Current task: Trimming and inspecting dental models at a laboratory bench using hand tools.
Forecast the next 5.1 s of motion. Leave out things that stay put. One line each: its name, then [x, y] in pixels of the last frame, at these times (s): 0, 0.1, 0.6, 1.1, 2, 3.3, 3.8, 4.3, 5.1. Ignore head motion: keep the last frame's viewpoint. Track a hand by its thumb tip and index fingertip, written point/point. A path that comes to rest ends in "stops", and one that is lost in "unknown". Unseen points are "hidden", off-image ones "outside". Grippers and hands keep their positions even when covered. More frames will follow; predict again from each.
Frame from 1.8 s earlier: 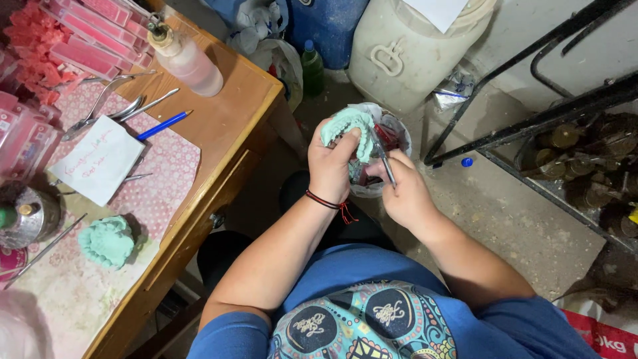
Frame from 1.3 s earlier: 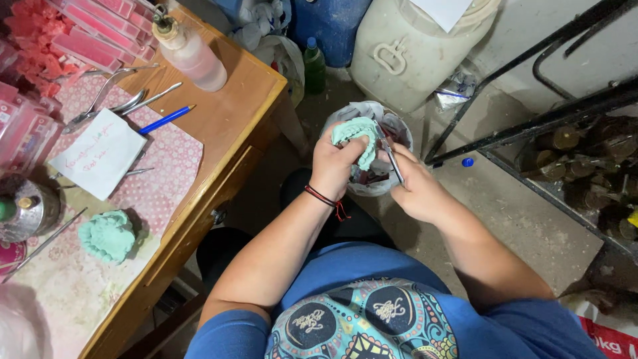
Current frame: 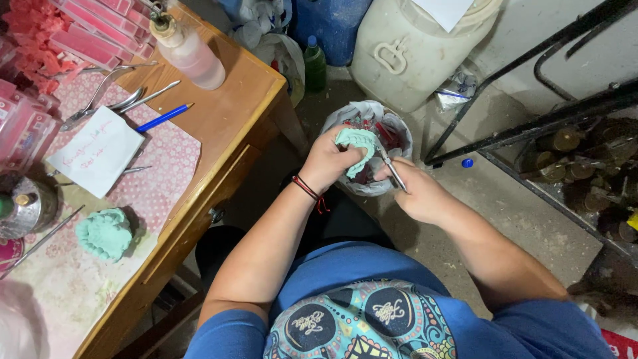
U-shaped green dental model: [359, 146] [359, 146] [360, 150] [361, 155] [364, 142] [357, 154] [354, 130] [349, 121] [364, 124]
metal cutting pliers: [389, 164] [389, 164] [392, 167] [392, 165] [392, 154] [392, 149] [396, 149] [399, 153] [400, 144]
left hand: [363, 153]/[361, 136] [362, 152]/[361, 135] [362, 157]/[362, 139] [363, 164]/[363, 147] [365, 153]/[364, 144] [352, 166]/[357, 148] [355, 140]/[350, 111] [359, 132]/[361, 94] [365, 149]/[369, 86]
right hand: [402, 190]/[378, 177] [401, 189]/[383, 182] [407, 188]/[385, 178] [410, 186]/[388, 178] [403, 174]/[387, 172] [416, 169]/[397, 152] [416, 173]/[395, 156] [422, 173]/[392, 160] [426, 169]/[401, 150]

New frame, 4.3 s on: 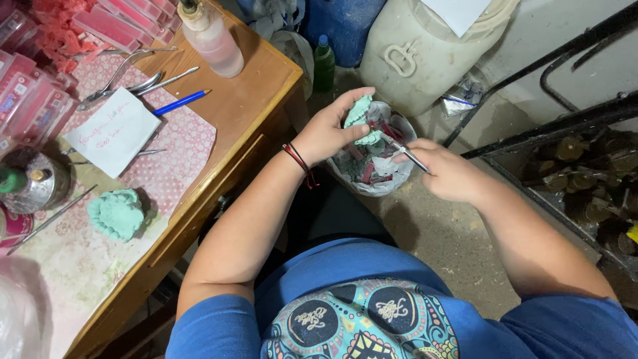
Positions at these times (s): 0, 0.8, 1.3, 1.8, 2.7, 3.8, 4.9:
U-shaped green dental model: [360, 119] [375, 122] [373, 117] [371, 122] [373, 132] [369, 140] [372, 135]
metal cutting pliers: [407, 153] [408, 144] [400, 142] [407, 131] [409, 142] [398, 146] [412, 153]
left hand: [369, 130]/[372, 92] [374, 147]/[382, 84] [380, 140]/[373, 84] [382, 145]/[373, 77] [374, 139]/[386, 131] [373, 146]/[369, 142] [377, 143]/[382, 135]
right hand: [428, 173]/[400, 159] [433, 169]/[408, 150] [417, 169]/[403, 154] [428, 157]/[410, 155] [428, 174]/[392, 144] [417, 176]/[399, 155] [426, 181]/[392, 153]

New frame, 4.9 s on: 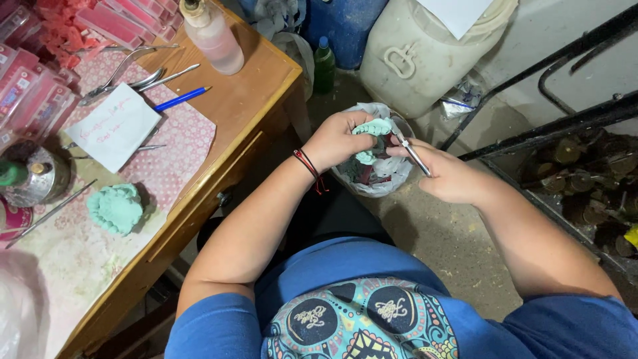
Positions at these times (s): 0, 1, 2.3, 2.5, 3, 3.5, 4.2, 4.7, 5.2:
U-shaped green dental model: [370, 133] [374, 139] [384, 121] [395, 126] [399, 136] [384, 147] outside outside outside
rounded green dental model: [115, 207] [115, 207] [115, 207] [115, 207] [115, 207] [115, 207] [115, 207] [115, 207] [140, 203]
metal cutting pliers: [410, 151] [407, 147] [451, 119] [449, 116] [445, 105] [434, 125] [396, 141] [388, 153] [376, 158]
left hand: [375, 141]/[380, 133] [370, 151]/[372, 134] [386, 136]/[385, 114] [403, 153]/[398, 103] [411, 167]/[396, 95] [395, 175]/[381, 142] outside [84, 226]/[38, 211] [148, 202]/[129, 174]
right hand: [423, 179]/[390, 151] [430, 170]/[409, 153] [440, 152]/[437, 119] [426, 141]/[426, 114] [425, 126]/[422, 125] [414, 158]/[410, 132] [408, 170]/[397, 142] [395, 178]/[380, 149] [383, 186]/[364, 153]

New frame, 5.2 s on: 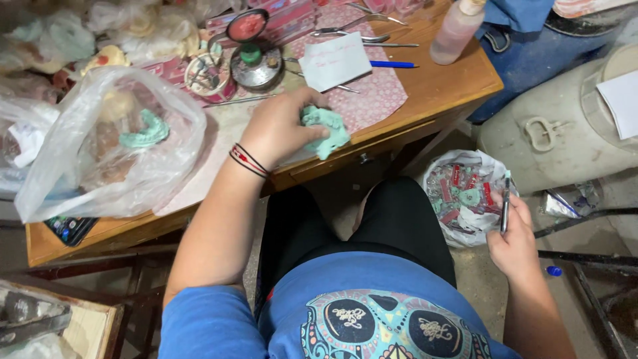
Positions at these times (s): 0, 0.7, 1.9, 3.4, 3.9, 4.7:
rounded green dental model: [325, 131] [559, 165] [524, 182] [514, 188] [507, 187] [512, 174]
metal cutting pliers: [505, 204] [543, 216] [532, 214] [527, 220] [531, 215] [532, 216]
left hand: [325, 134]/[324, 106] [557, 164]/[544, 158] [521, 183]/[525, 177] [510, 190]/[513, 178] [513, 193]/[519, 179] [510, 185]/[512, 165]
right hand: [497, 232]/[495, 194] [521, 245]/[539, 198] [531, 244]/[520, 215] [532, 251]/[513, 221] [529, 245]/[516, 211] [526, 241]/[515, 204]

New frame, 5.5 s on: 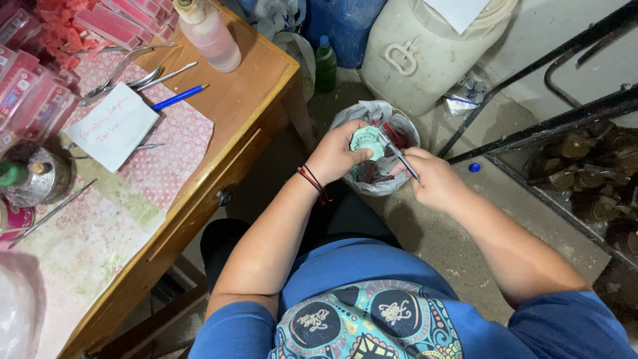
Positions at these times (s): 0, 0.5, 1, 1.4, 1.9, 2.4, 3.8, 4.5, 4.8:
rounded green dental model: [369, 143] [370, 142] [371, 145] [371, 154] [372, 136] [374, 138] [374, 159] [376, 133] [367, 133]
metal cutting pliers: [401, 158] [405, 152] [405, 153] [404, 157] [410, 149] [411, 153] [405, 158] [415, 137] [453, 122]
left hand: [369, 152]/[370, 134] [372, 151]/[370, 131] [373, 146]/[376, 139] [374, 159]/[377, 149] [375, 139]/[377, 131] [375, 139]/[376, 136] [374, 161]/[371, 157] [377, 132]/[375, 124] [373, 134]/[371, 125]
right hand: [413, 179]/[394, 173] [418, 174]/[404, 164] [413, 173]/[398, 167] [420, 182]/[397, 163] [423, 175]/[407, 165] [425, 177]/[399, 156] [426, 177]/[412, 168] [442, 151]/[424, 124] [456, 145]/[452, 114]

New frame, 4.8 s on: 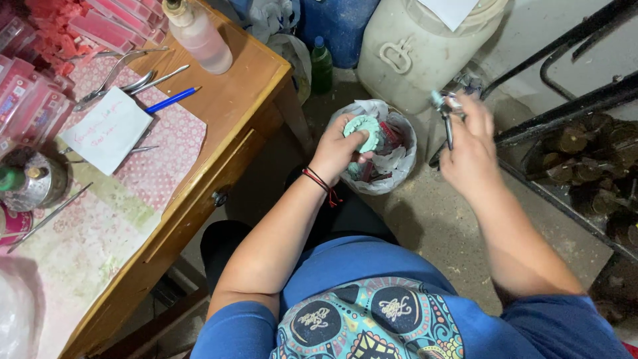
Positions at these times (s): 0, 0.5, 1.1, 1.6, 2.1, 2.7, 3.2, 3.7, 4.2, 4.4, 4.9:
rounded green dental model: [363, 133] [380, 141] [379, 133] [363, 132] [362, 134] [374, 134] [378, 137] [390, 158] [398, 176] stops
metal cutting pliers: [447, 120] [436, 117] [426, 120] [397, 151] [397, 154] [408, 149] [454, 127] [461, 127] [456, 131] [457, 131] [472, 135]
left hand: [368, 133]/[367, 124] [386, 142]/[384, 125] [382, 136]/[382, 119] [366, 133]/[358, 115] [363, 135]/[359, 117] [373, 135]/[370, 123] [384, 165]/[377, 108] [390, 179]/[394, 120] [383, 180]/[399, 164] [381, 178]/[400, 165] [376, 170]/[396, 160]
right hand: [451, 142]/[446, 111] [400, 152]/[402, 139] [388, 161]/[390, 142] [401, 184]/[381, 152] [409, 184]/[386, 176] [424, 164]/[417, 134] [422, 160]/[424, 133] [402, 170]/[416, 145] [387, 170]/[405, 151] [387, 170]/[407, 151] [402, 175]/[417, 153]

